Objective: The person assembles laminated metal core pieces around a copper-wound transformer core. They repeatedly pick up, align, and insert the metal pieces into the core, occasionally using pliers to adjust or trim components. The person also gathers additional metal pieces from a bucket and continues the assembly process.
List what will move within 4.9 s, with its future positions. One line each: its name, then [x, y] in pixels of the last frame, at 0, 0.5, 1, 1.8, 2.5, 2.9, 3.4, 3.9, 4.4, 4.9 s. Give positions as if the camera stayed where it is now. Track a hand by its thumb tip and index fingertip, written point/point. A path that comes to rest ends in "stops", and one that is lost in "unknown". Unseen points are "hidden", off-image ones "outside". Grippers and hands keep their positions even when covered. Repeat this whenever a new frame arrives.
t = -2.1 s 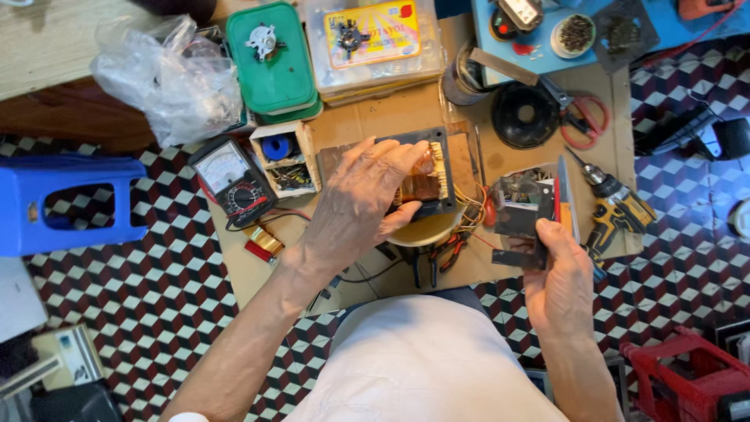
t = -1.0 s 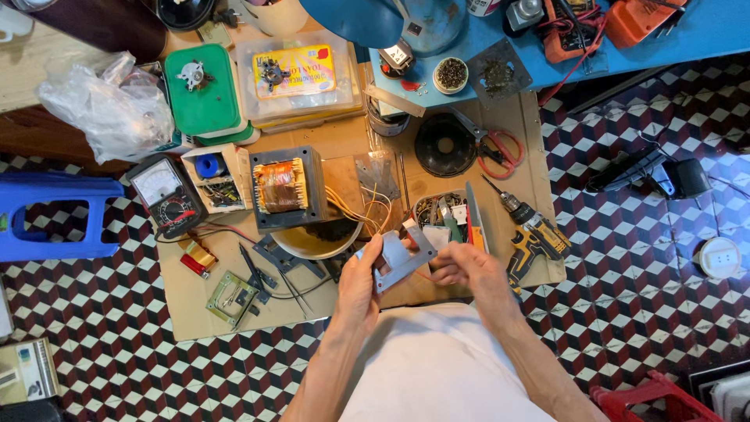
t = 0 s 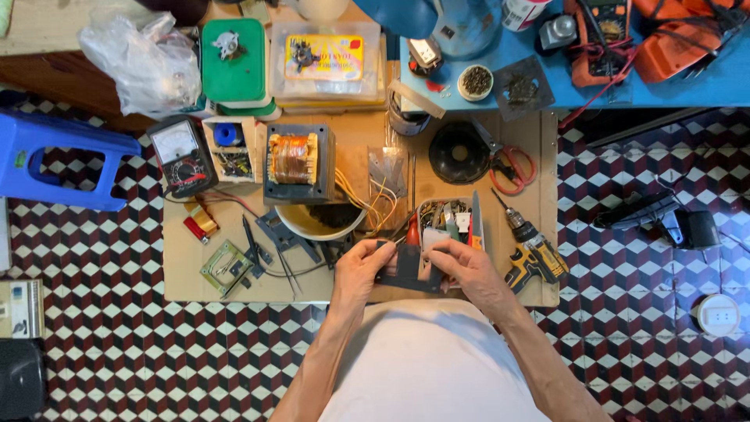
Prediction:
E-shaped steel lamination: [409, 267] [408, 274] [297, 313] [228, 292] [354, 234] [407, 161] [401, 155] [399, 151] stops
red-handled needle-nose pliers: [362, 261] [362, 261] [362, 261] [362, 262] [443, 292] [472, 224] [456, 206] [448, 195] stops
left hand: [388, 246]/[394, 246] [378, 244]/[392, 248] [320, 309]/[324, 300] [239, 305]/[256, 288] [366, 257]/[379, 255] [429, 181]/[430, 180] [424, 175]/[425, 174] [420, 169]/[421, 165] stops
right hand: [439, 252]/[426, 258] [441, 264]/[431, 271] [371, 299]/[372, 313] [369, 247]/[375, 253] [432, 297]/[432, 283] [466, 243]/[466, 253] [450, 224]/[452, 212] [440, 211]/[447, 218] [445, 209]/[455, 202] [447, 215]/[452, 219]

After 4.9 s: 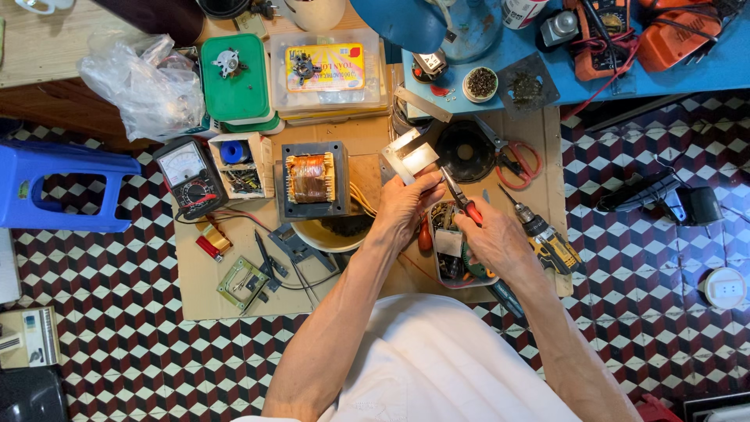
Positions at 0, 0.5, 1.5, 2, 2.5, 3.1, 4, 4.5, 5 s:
E-shaped steel lamination: [411, 157] [410, 156] [451, 174] [454, 225] [439, 232] [439, 234] [416, 210] [424, 207] [421, 239]
red-handled needle-nose pliers: [462, 202] [460, 203] [506, 171] [536, 186] [493, 220] [488, 226] [508, 217] [489, 229] [460, 227]
left hand: [434, 175]/[432, 169] [434, 175]/[429, 171] [430, 188]/[423, 185] [459, 204]/[465, 193] [441, 207]/[445, 207] [445, 217]/[448, 212] [430, 208]/[429, 186] [433, 206]/[430, 184] [414, 220]/[417, 206]
right hand: [459, 217]/[463, 219] [455, 218]/[463, 215] [481, 181]/[481, 171] [518, 190]/[506, 199] [487, 234]/[489, 216] [495, 246]/[484, 209] [499, 230]/[500, 227] [479, 242]/[481, 250] [461, 232]/[475, 214]

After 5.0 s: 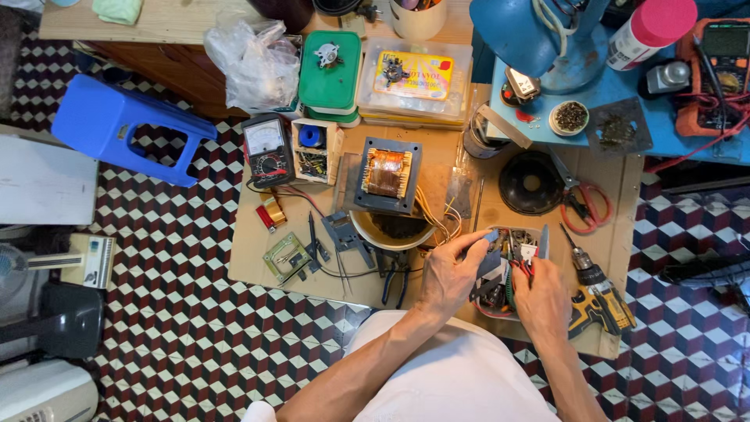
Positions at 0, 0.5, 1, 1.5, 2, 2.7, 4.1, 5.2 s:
E-shaped steel lamination: [485, 263] [484, 258] [455, 207] [436, 200] [431, 197] [433, 194] [414, 187] hidden
red-handled needle-nose pliers: [518, 264] [520, 272] [521, 280] [523, 288] stops
copper-wound transformer: [387, 175] [387, 175] [387, 175] [394, 187] [393, 189] [396, 186] [394, 184] [385, 182]
left hand: [484, 243]/[488, 231] [417, 263]/[429, 245] [358, 212]/[347, 143] [367, 225]/[368, 141] [367, 225]/[371, 142] [370, 224]/[375, 141] [373, 223]/[379, 140] [330, 240]/[325, 226]
right hand: [517, 269]/[534, 257] [493, 274]/[500, 252] [465, 211]/[471, 194] [443, 202]/[456, 183] [438, 199]/[448, 181] [440, 195]/[451, 181] [420, 189]/[434, 180] [461, 301]/[477, 295]

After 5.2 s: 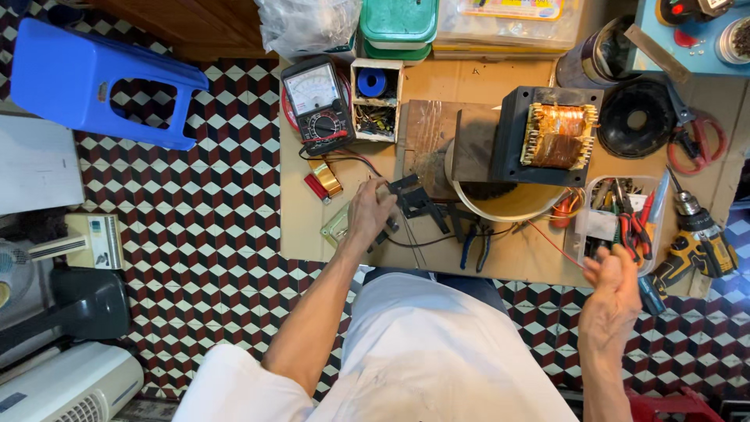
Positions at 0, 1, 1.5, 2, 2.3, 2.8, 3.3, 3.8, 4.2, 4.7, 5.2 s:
E-shaped steel lamination: [416, 199] [491, 263] [531, 257] [567, 250] [570, 248] [440, 230] [401, 172] [392, 163] stops
copper-wound transformer: [555, 136] [555, 136] [555, 136] [555, 136] [555, 136] [555, 136] [555, 136] [555, 122] [552, 118] [552, 127] [530, 124]
wooden block: [476, 145] [476, 145] [476, 145] [476, 145] [476, 145] [476, 145] [476, 145] [476, 145] [476, 145] [476, 145] [461, 113]
left hand: [394, 193]/[384, 175] [465, 241]/[471, 241] [525, 266]/[520, 245] [566, 277]/[556, 241] [565, 271]/[558, 244] [440, 252]/[435, 242] [393, 177]/[384, 170] [497, 126]/[483, 112] [510, 120]/[512, 115] [498, 123]/[481, 110] [498, 109]/[437, 91]
right hand: [614, 259]/[613, 244] [532, 280]/[523, 262] [576, 266]/[571, 239] [614, 255]/[603, 230] [623, 252]/[610, 228] [582, 256]/[571, 231] [626, 212]/[632, 184] [624, 113]/[583, 114] [605, 112]/[574, 110] [626, 118]/[602, 116] [607, 111]/[574, 109]

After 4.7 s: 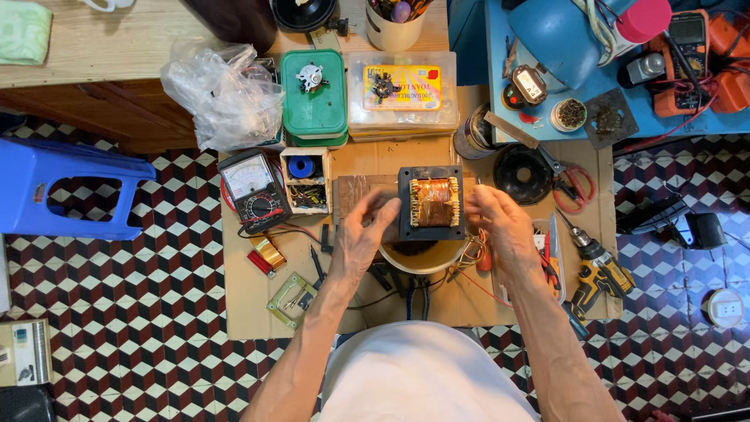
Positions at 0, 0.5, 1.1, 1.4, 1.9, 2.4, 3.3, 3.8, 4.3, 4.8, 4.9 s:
copper-wound transformer: [434, 203] [421, 201] [425, 202] [439, 205] [608, 268] [547, 249] [555, 239] stops
wooden block: [384, 199] [371, 199] [374, 199] [388, 192] [537, 250] [497, 245] stops
left hand: [392, 206]/[386, 195] [388, 198]/[355, 184] [399, 195]/[361, 182] [418, 191]/[376, 170] [585, 253]/[514, 223] [529, 240]/[475, 226] [412, 231]/[411, 193] [412, 235]/[413, 195] [417, 229]/[411, 204] [414, 233]/[419, 218] [415, 229]/[421, 217]
right hand: [483, 191]/[473, 189] [472, 186]/[456, 185] [457, 188]/[469, 178] [481, 196]/[483, 182] [646, 256]/[620, 234] [575, 239]/[565, 226] [552, 287]/[543, 278] [440, 251]/[439, 236] [444, 245]/[442, 230] stops

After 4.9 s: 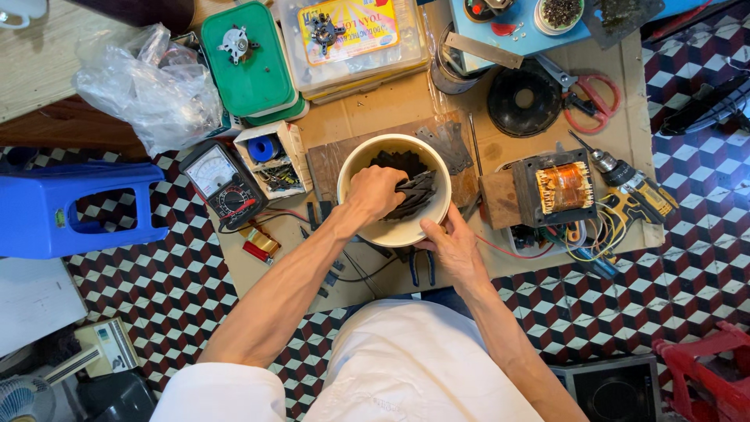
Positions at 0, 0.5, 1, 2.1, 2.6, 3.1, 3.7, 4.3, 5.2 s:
bunch of steel laminations: [411, 193] [389, 186] [384, 210] [396, 222] [384, 240] [372, 218] [380, 221] [383, 219] [368, 228]
left hand: [400, 198]/[406, 183] [375, 191]/[372, 176] [381, 206]/[387, 190] [382, 187]/[380, 188] [375, 225]/[371, 195] [347, 208]/[338, 172] [367, 207]/[360, 190] [366, 200]/[365, 183] [321, 199]/[340, 189]
right hand: [423, 220]/[429, 196] [424, 220]/[433, 194] [417, 196]/[404, 188] [425, 208]/[424, 207] [418, 217]/[410, 212] [421, 209]/[417, 205] [410, 212]/[404, 199] [417, 224]/[414, 195] [423, 228]/[419, 199]

